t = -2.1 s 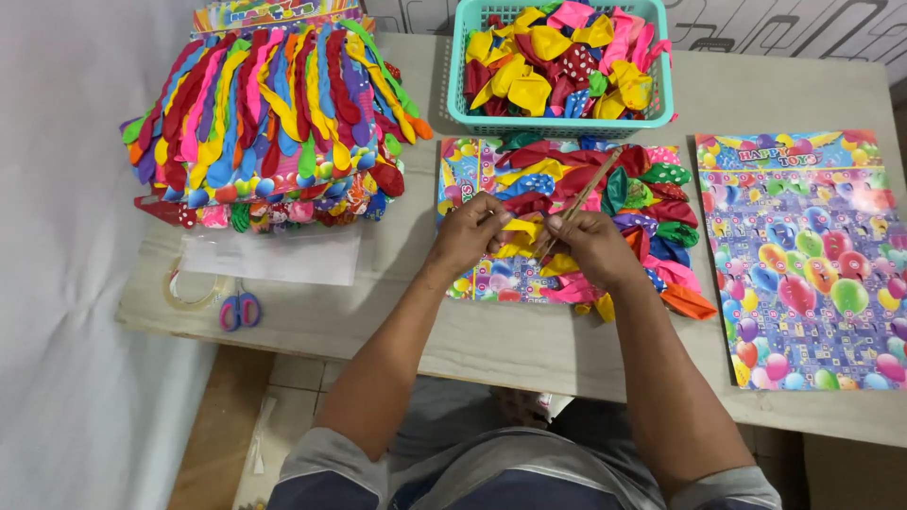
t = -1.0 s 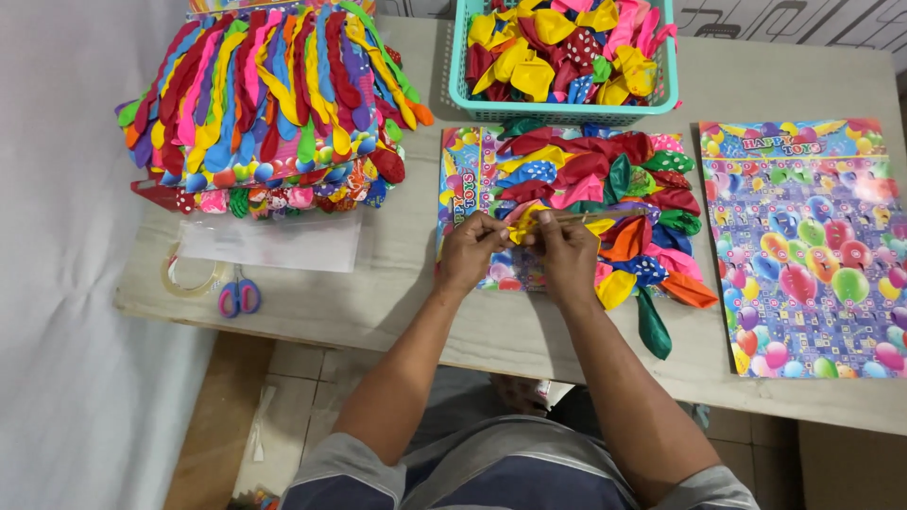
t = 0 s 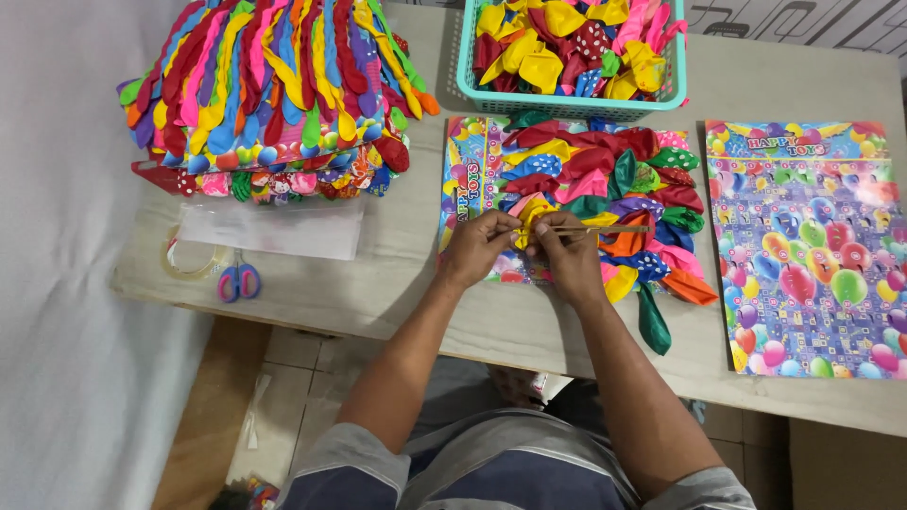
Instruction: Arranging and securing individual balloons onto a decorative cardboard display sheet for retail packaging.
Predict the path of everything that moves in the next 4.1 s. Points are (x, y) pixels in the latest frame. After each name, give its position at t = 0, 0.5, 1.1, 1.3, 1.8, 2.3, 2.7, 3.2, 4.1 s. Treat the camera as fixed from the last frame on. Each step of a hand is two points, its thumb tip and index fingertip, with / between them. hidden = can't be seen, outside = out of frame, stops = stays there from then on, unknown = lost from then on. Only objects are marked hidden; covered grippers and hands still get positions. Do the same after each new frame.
wooden tweezers: (588, 231) (592, 225) (590, 225) (585, 225) (572, 226) (568, 229) (580, 223) (655, 195) (649, 203)
left hand: (514, 234)/(519, 220) (519, 240)/(519, 220) (464, 202)/(453, 199) (459, 202)/(432, 191) (466, 235)/(455, 205) (461, 229)/(450, 202) (453, 224)/(435, 185) (497, 187)/(489, 173) (576, 91)/(553, 67)
right hand: (540, 226)/(535, 225) (547, 220)/(541, 225) (541, 223)/(537, 229) (538, 221)/(535, 228) (523, 228)/(524, 237) (515, 234)/(515, 241) (535, 221)/(533, 225) (608, 186)/(603, 193) (605, 197)/(597, 204)

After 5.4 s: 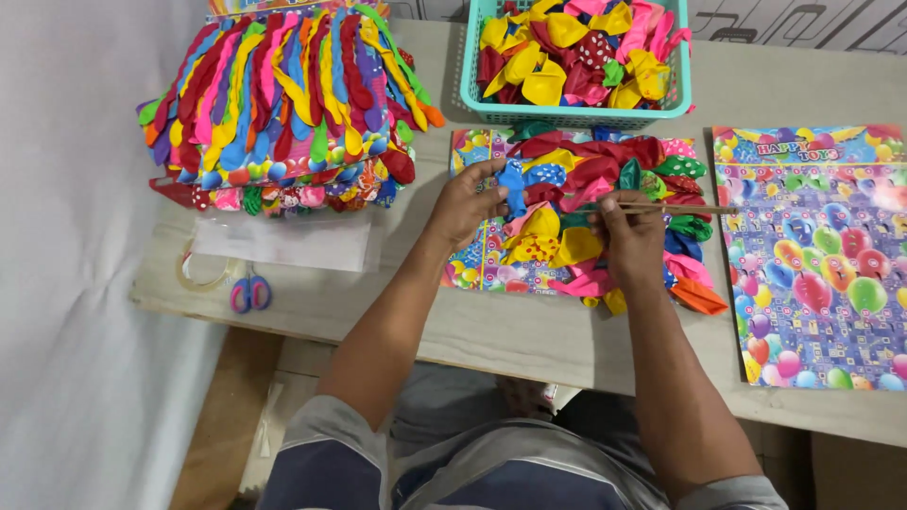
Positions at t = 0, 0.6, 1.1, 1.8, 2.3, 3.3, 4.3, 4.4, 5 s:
wooden tweezers: (662, 208) (635, 213) (617, 210) (623, 202) (620, 202) (615, 210) (656, 209) (630, 217) (559, 238)
blue polka-dot balloon: (512, 186) (529, 200) (529, 204) (535, 218) (537, 222) (528, 216) (543, 226) (535, 233) (516, 237)
left hand: (508, 190)/(504, 161) (523, 205)/(523, 179) (528, 207)/(526, 182) (544, 233)/(545, 204) (538, 224)/(543, 219) (519, 223)/(526, 216) (494, 273)/(499, 235) (489, 290)/(499, 244) (492, 277)/(492, 267)
right hand: (607, 196)/(604, 197) (578, 209)/(573, 206) (558, 211)/(554, 210) (572, 194)/(563, 208) (566, 195)/(557, 210) (563, 201)/(555, 209) (593, 204)/(588, 216) (565, 221)/(561, 230) (515, 251)/(514, 257)

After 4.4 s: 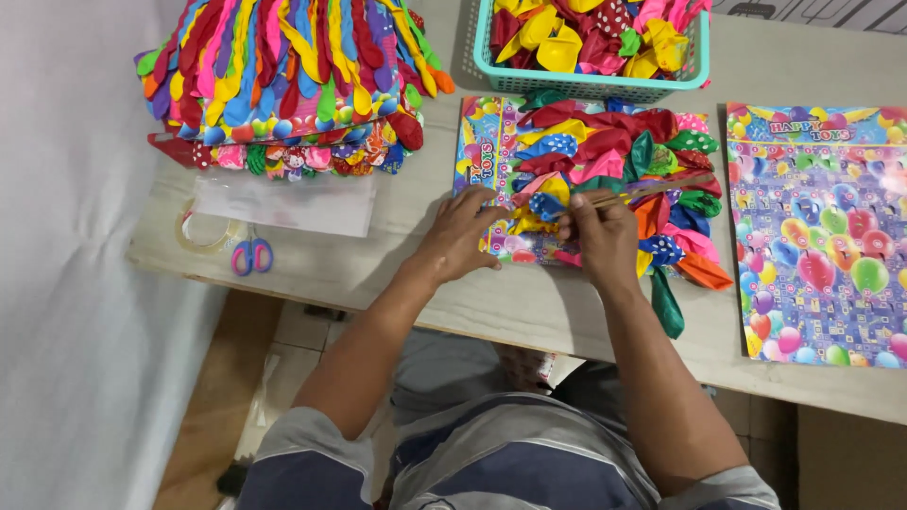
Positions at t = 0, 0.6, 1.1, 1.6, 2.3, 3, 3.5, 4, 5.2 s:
wooden tweezers: (643, 191) (568, 214) (556, 214) (583, 204) (619, 175) (723, 195) (718, 209) stops
yellow polka-dot balloon: (530, 224) (530, 224) (530, 224) (530, 224) (530, 224) (522, 212) (500, 136) (505, 101) (540, 74)
blue polka-dot balloon: (546, 207) (525, 211) (517, 215) (511, 225) (517, 236) (488, 212) (451, 148) (468, 102) (513, 67)
display card filled with balloons: (585, 186) (577, 186) (577, 188) (577, 188) (586, 194) (575, 189) (580, 139) (615, 111) (616, 108)
left hand: (495, 265)/(506, 219) (498, 252)/(499, 242) (507, 245)/(499, 246) (483, 231)/(480, 228) (475, 199)/(473, 175) (472, 159)/(486, 132) (531, 40)/(566, 5) outside (500, 54)/(508, 48)
right hand: (576, 195)/(571, 205) (523, 225)/(522, 232) (512, 232)/(517, 241) (546, 208)/(541, 223) (583, 195)/(574, 223) (696, 206)/(714, 203) (702, 125)/(742, 69) (760, 82)/(739, 68) (714, 132)/(706, 116)

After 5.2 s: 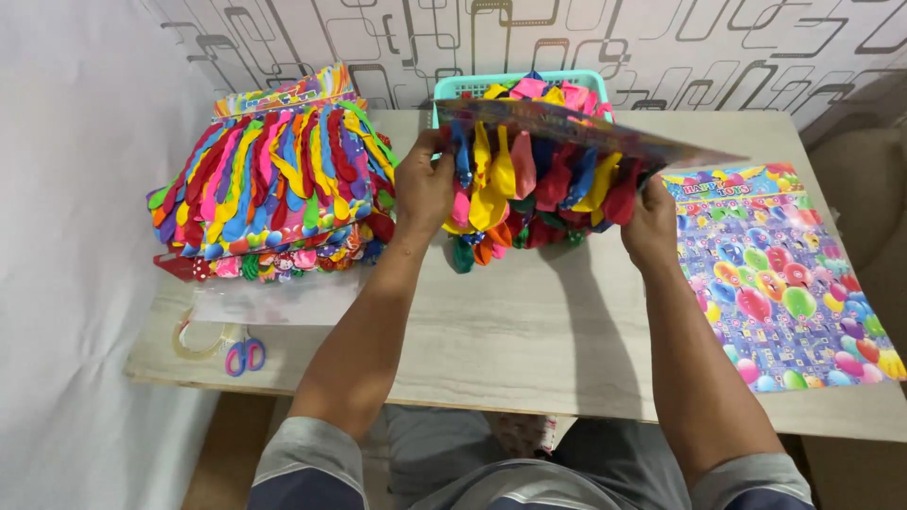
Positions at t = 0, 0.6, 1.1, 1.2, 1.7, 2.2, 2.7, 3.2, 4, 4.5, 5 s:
wooden tweezers: (629, 240) (629, 240) (629, 240) (629, 240) (629, 240) (629, 240) (629, 240) (629, 240) (629, 240) (629, 240) (592, 216)
yellow polka-dot balloon: (480, 159) (487, 132) (478, 170) (476, 177) (467, 210) (486, 165) (466, 164) (273, 88) (190, 111) stops
blue polka-dot balloon: (462, 156) (471, 147) (438, 217) (446, 229) (443, 200) (464, 154) (448, 150) (255, 72) (197, 123) hidden hidden
display card filled with balloons: (544, 177) (552, 144) (564, 212) (558, 216) (525, 236) (522, 209) (511, 205) (370, 141) (311, 175) (246, 181) (246, 181)
left hand: (449, 148)/(454, 143) (470, 172)/(461, 124) (461, 180)/(460, 182) (450, 193)/(454, 175) (440, 219)/(446, 220) (454, 229)/(455, 200) (438, 248)/(445, 195) (262, 182)/(252, 128) (195, 195)/(189, 167) (466, 219)/(460, 210) (523, 253)/(514, 241)
right hand: (630, 187)/(620, 176) (613, 177)/(607, 163) (602, 201)/(600, 176) (595, 204)/(593, 181) (567, 227)/(567, 217) (576, 227)/(571, 205) (563, 229)/(558, 190) (415, 148)/(410, 109) (350, 185)/(353, 160) (545, 214)/(545, 199) (588, 248)/(581, 234)

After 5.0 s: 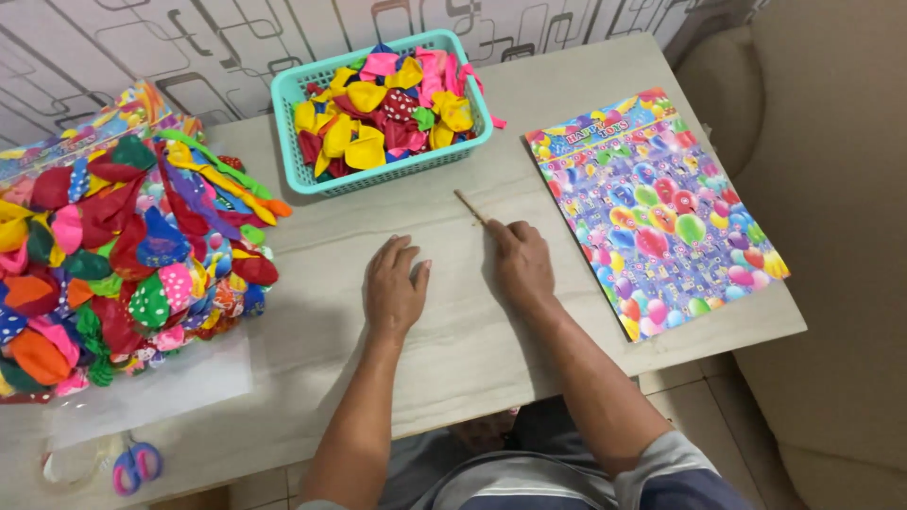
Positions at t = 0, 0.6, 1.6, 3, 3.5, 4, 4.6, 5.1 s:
wooden tweezers: (482, 220) (476, 217) (476, 217) (476, 217) (476, 217) (527, 209) (541, 195) (510, 200)
empty printed display card: (652, 211) (662, 222) (613, 218) (420, 236) (399, 288) (398, 298) (418, 296) (422, 295)
left hand: (429, 263)/(418, 250) (433, 266)/(422, 256) (567, 217)/(571, 227) (290, 306)/(259, 300) (417, 320)/(400, 287) (434, 321)/(415, 286) (497, 256)/(490, 228) (455, 258)/(428, 223)
right hand: (493, 241)/(484, 226) (574, 231)/(598, 206) (560, 242)/(560, 231) (546, 226)/(549, 234) (502, 239)/(494, 231) (545, 234)/(542, 227) (527, 213)/(513, 218) (510, 225)/(493, 217)

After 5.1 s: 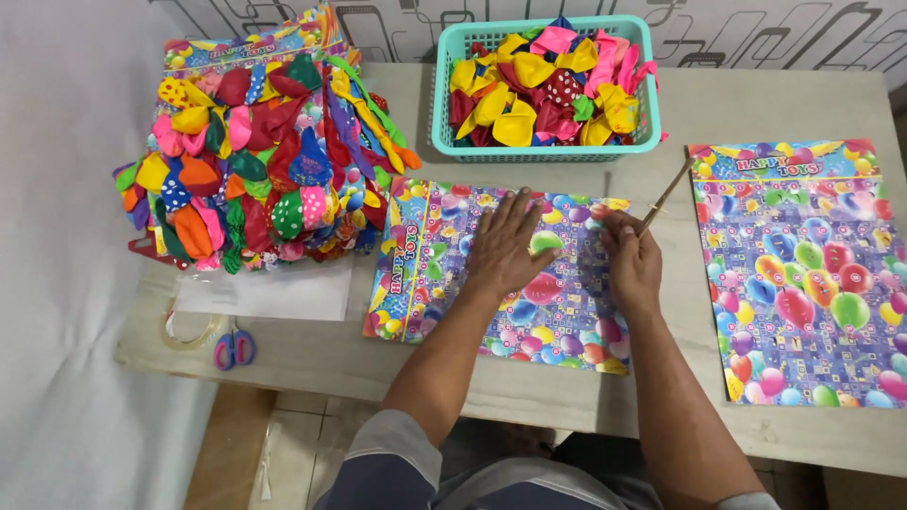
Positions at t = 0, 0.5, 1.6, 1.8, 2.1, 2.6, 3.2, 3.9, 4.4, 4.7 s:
wooden tweezers: (658, 205) (664, 208) (638, 195) (611, 219) (602, 216) (648, 204) (609, 211) (608, 221) (650, 215) (692, 224)
empty printed display card: (502, 272) (505, 276) (511, 264) (509, 259) (508, 256) (511, 257) (505, 248) (507, 261) (504, 264) (499, 262)
left hand: (561, 247)/(540, 204) (466, 234)/(436, 200) (504, 270)/(481, 229) (503, 266)/(480, 226) (446, 266)/(437, 232) (619, 314)/(612, 279) (459, 288)/(436, 251) (521, 285)/(515, 235) (452, 275)/(435, 227) (451, 273)/(435, 226)
right hand: (629, 230)/(612, 216) (635, 230)/(615, 220) (627, 209)/(611, 203) (611, 238)/(608, 222) (606, 239)/(603, 223) (629, 226)/(613, 210) (611, 234)/(607, 215) (611, 239)/(605, 224) (629, 237)/(607, 223) (657, 242)/(621, 238)

